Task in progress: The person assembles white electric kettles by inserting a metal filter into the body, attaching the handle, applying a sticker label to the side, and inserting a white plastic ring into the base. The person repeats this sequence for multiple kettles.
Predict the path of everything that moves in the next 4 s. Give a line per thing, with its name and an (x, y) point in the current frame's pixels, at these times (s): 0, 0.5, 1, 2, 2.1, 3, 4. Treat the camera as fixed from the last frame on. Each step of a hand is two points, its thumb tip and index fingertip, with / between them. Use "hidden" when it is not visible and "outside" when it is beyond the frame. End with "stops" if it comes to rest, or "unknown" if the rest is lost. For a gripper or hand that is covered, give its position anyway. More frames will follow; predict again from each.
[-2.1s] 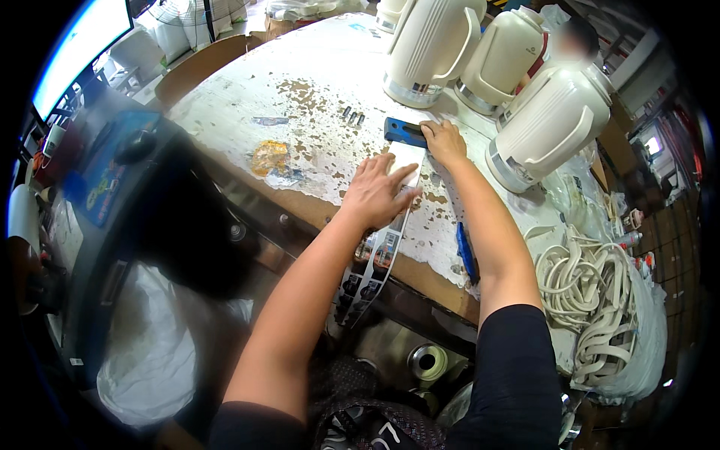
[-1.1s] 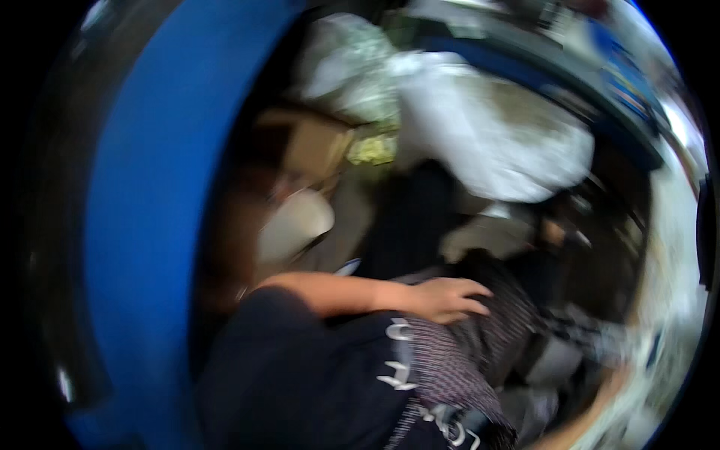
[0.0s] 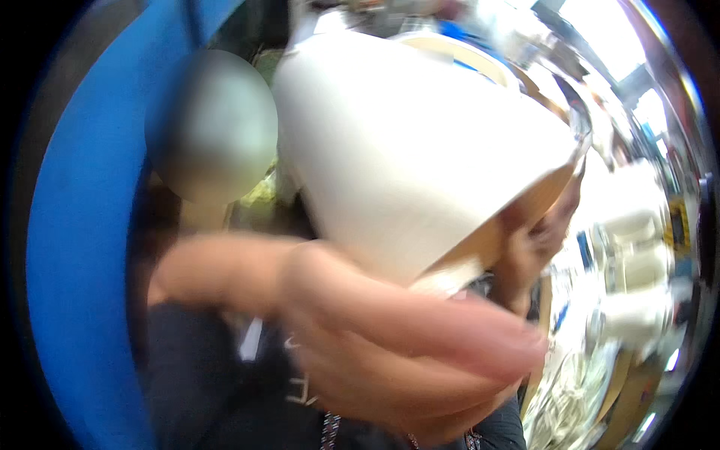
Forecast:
white kettle body: (416, 157) (381, 223) (381, 228) (381, 219) (378, 236) (425, 236) (367, 250)
shiny sticker label: hidden (430, 274) (370, 291) (373, 291) hidden hidden hidden
left hand: (467, 335)/(491, 341) (347, 293)/(373, 274) (347, 279)/(344, 245) (324, 233)/(306, 198) (327, 182)/(314, 150) (409, 284)/(505, 168) (373, 273)/(363, 262)
right hand: (501, 199)/(556, 154) (423, 304)/(452, 277) (391, 292)/(388, 292) (385, 253)/(418, 226) (413, 283)/(437, 260) (422, 308)/(436, 272) (427, 160)/(423, 166)

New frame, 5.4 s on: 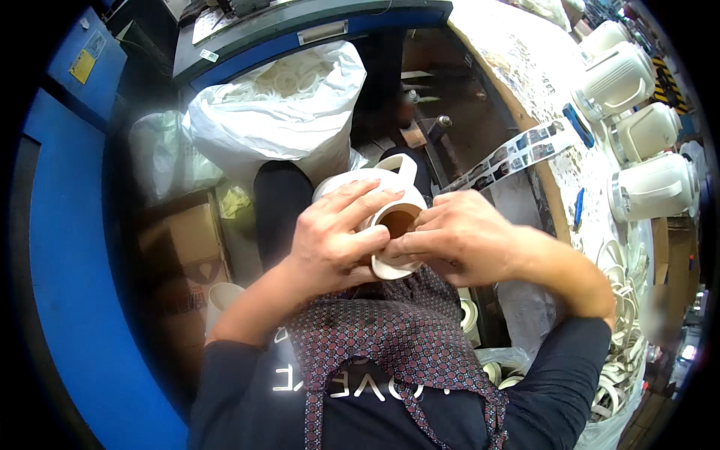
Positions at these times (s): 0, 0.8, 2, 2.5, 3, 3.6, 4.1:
white kettle body: (371, 219) outside outside stops
white kettle body: hidden outside (146, 112) (198, 103) (295, 172) (315, 157) (296, 190)
chrome and white threaded kettle base: hidden hidden hidden hidden hidden (484, 375) (510, 324)
left hand: (390, 261)/(390, 231) outside (168, 186)/(160, 178) (265, 205)/(207, 188) (158, 212)/(177, 166) (297, 59)/(301, 49) (228, 110)/(248, 109)
right hand: (427, 262)/(399, 251) outside outside (290, 186)/(260, 81) (386, 191)/(385, 157) (475, 382)/(486, 383) (548, 306)/(537, 306)

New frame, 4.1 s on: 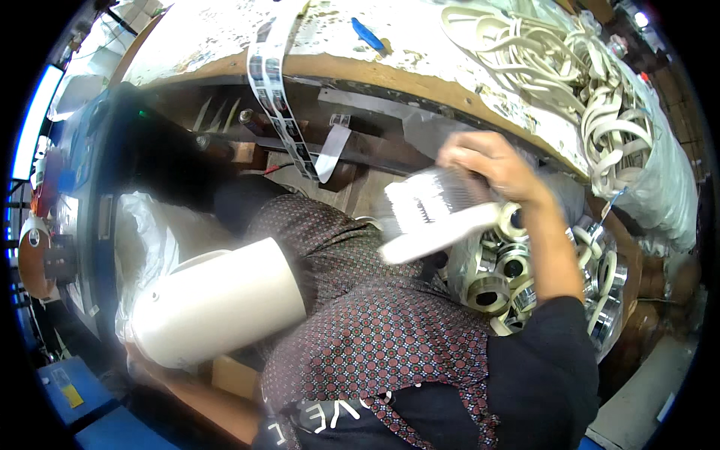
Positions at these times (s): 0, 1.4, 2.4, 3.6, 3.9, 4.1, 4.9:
white kettle body: (219, 304) (199, 321) (194, 348) (212, 328) (179, 365) (181, 355) (194, 348)
chrome and white threaded kettle base: (436, 216) (250, 188) (198, 283) hidden hidden hidden hidden
white U-shaped carry handle: hidden hidden hidden (202, 359) (141, 156) (123, 230) (145, 279)
left hand: (123, 341)/(131, 319) (178, 424)/(166, 399) (177, 423)/(163, 401) (249, 333)/(211, 341) (218, 368)/(156, 380) (229, 368)/(169, 380) (177, 319)/(174, 298)
right hand: (451, 155)/(445, 164) (198, 237)/(198, 195) (240, 353)/(166, 283) (256, 340)/(213, 308) (189, 202)/(208, 235) (177, 239)/(199, 258) (164, 263)/(158, 242)

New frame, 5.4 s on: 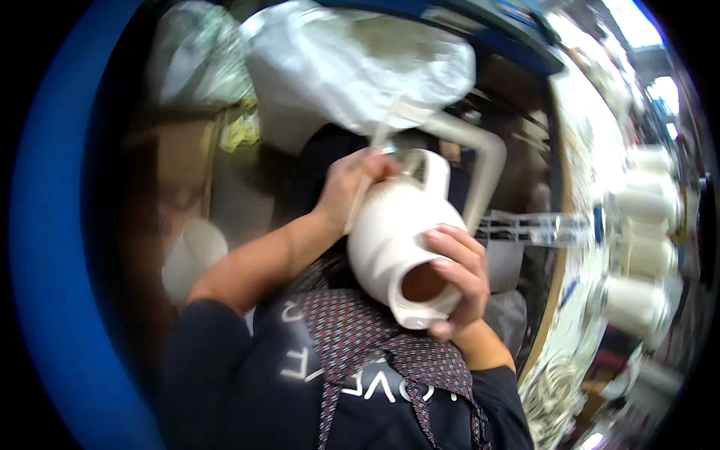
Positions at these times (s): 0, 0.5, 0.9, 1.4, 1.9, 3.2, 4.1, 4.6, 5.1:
white kettle body: (407, 247) (382, 199) (628, 281) (640, 262) stops
white kettle body: (193, 259) hidden hidden hidden hidden (166, 197) (409, 184) stops
chrome and white threaded kettle base: hidden hidden (577, 246) (605, 257) (611, 254) stops
strip of sticker labels: (538, 229) (538, 229) (538, 229) (538, 229) (555, 218) (533, 229) stops
shiny sticker label: hidden hidden hidden hidden (570, 213) (415, 143) (439, 278) (408, 265) (402, 265)
left hand: (380, 158)/(392, 173) (378, 109)/(389, 109) (438, 213)/(444, 207) (450, 212)/(455, 211) (444, 203)/(449, 203) (121, 209)/(121, 174) (331, 256)/(345, 219) (391, 264)/(373, 270) (385, 262)/(367, 268)
right hand: (427, 327)/(440, 255) (451, 221)/(446, 215) (631, 340)/(632, 331) (639, 256)/(639, 265) (574, 214)/(576, 215) (381, 254)/(418, 126) (454, 282)/(460, 274) (422, 269)/(430, 272) (418, 267)/(431, 275)

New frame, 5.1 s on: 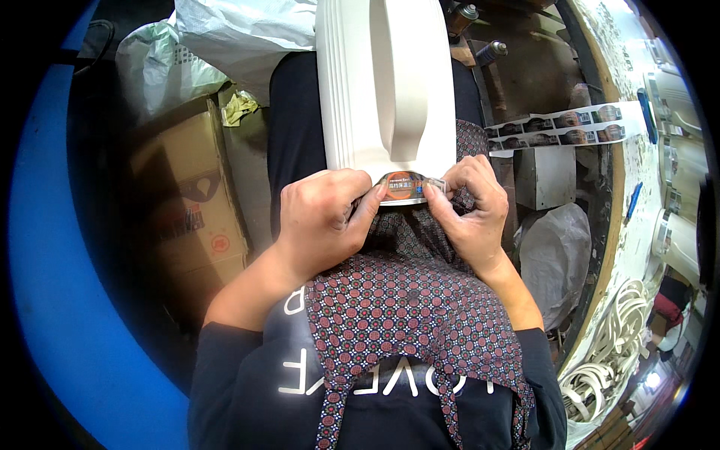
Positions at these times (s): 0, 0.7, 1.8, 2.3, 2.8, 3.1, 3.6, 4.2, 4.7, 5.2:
white kettle body: (386, 90) (336, 99) (406, 116) (387, 124) (410, 95) (489, 149) (474, 169) (413, 14) hidden hidden
small white plastic ring: hidden hidden hidden hidden (510, 112) (517, 154) hidden hidden hidden hidden
left hand: (380, 189)/(358, 201) (209, 3)/outside (420, 135)/(410, 45) (407, 143)/(383, 125) (424, 189)/outside (497, 238)/outside (490, 236)/(535, 174) outside unknown
right hand: (430, 187)/(448, 195) (424, 227)/(439, 186) (619, 36)/(617, 23) outside (504, 123)/(502, 113) (528, 189)/(510, 166) (518, 235)/(511, 231) (534, 92)/(545, 54) unknown

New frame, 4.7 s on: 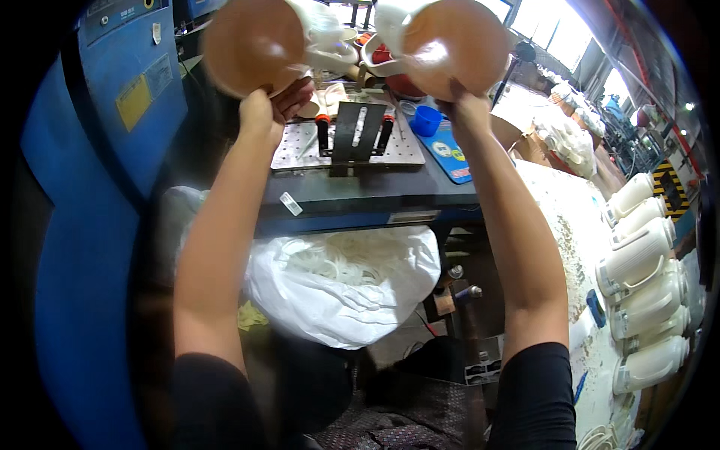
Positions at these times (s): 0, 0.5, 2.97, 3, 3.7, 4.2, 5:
white kettle body: (264, 45) (190, 198) (322, 373) (329, 377) (346, 389) (308, 380) outside
white kettle body: (448, 47) (358, 75) (342, 78) stops
chrome and white threaded kettle base: hidden hidden (470, 395) (471, 392) (469, 424) (451, 427) hidden
left hand: (272, 80)/(290, 74) (180, 289)/(186, 268) (200, 357)/(225, 338) (208, 359)/(235, 341) (246, 367)/(272, 355) (206, 365)/(209, 337) outside
right hand: (447, 76)/(452, 73) (395, 93)/(400, 72) (454, 412)/(485, 392) (458, 408)/(489, 388) outside/(489, 440) outside/(460, 445) (415, 382)/(394, 381)

